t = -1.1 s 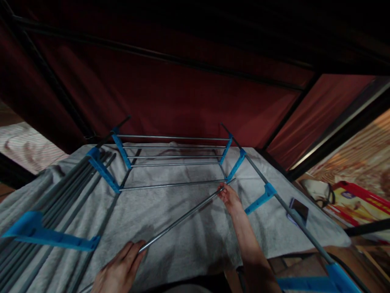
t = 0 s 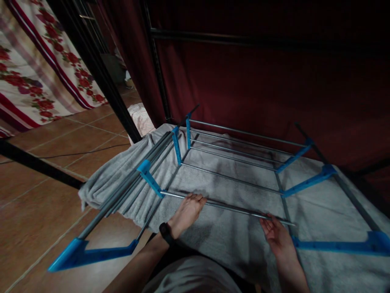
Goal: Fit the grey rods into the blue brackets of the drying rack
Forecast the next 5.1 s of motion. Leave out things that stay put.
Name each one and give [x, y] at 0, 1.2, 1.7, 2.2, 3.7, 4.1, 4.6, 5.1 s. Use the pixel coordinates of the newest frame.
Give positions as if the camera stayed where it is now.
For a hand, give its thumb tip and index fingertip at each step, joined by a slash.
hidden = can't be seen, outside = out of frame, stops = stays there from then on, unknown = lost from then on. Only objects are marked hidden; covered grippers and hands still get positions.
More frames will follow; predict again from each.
grey metal rod: [222, 205] [225, 215] [225, 215] [221, 213] [218, 212] stops
left hand: [200, 205]/[206, 205] [199, 210]/[204, 210] [197, 211]/[205, 209] [204, 213]/[210, 206] [251, 225]/[256, 221] [249, 224]/[255, 221] [250, 227]/[255, 224] [250, 228]/[255, 225]
right hand: [271, 218]/[271, 217] [271, 233]/[269, 228] unknown

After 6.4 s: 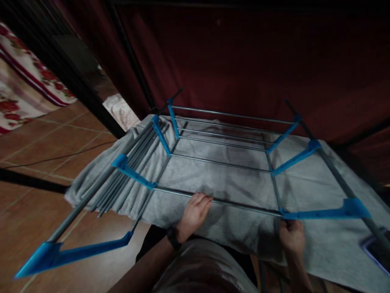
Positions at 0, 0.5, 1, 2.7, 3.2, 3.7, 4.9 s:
left hand: [211, 204]/[214, 201] [151, 194]/[148, 188] [156, 186]/[154, 188] [155, 184]/[154, 183] [156, 184]/[155, 183] unknown

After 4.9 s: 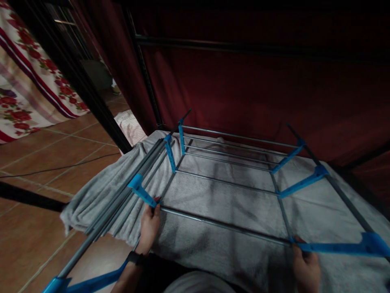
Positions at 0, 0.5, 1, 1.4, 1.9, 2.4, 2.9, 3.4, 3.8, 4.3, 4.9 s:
left hand: [159, 205]/[158, 201] [159, 213]/[155, 205] [175, 222]/[186, 209] [179, 219]/[188, 211] [180, 218]/[188, 211] [179, 218]/[188, 207] [196, 205]/[197, 210] [189, 200]/[190, 204] [191, 203]/[196, 199] [190, 204]/[197, 201] [179, 234]/[189, 223]

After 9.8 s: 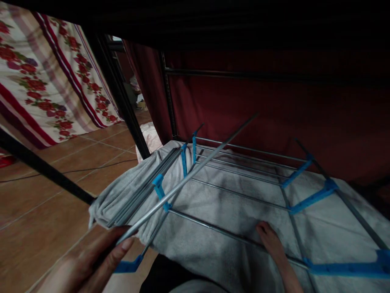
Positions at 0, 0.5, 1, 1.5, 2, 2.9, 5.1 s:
grey metal rod: hidden [255, 204] [232, 216] [230, 218] [225, 215] [231, 211] [226, 207]

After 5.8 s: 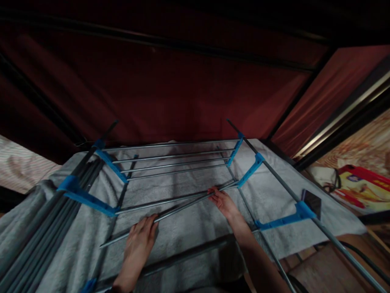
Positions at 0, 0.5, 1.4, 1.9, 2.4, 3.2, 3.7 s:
left hand: [155, 225]/[157, 218] [160, 225]/[160, 220] [159, 225]/[160, 222] [159, 226]/[162, 220] stops

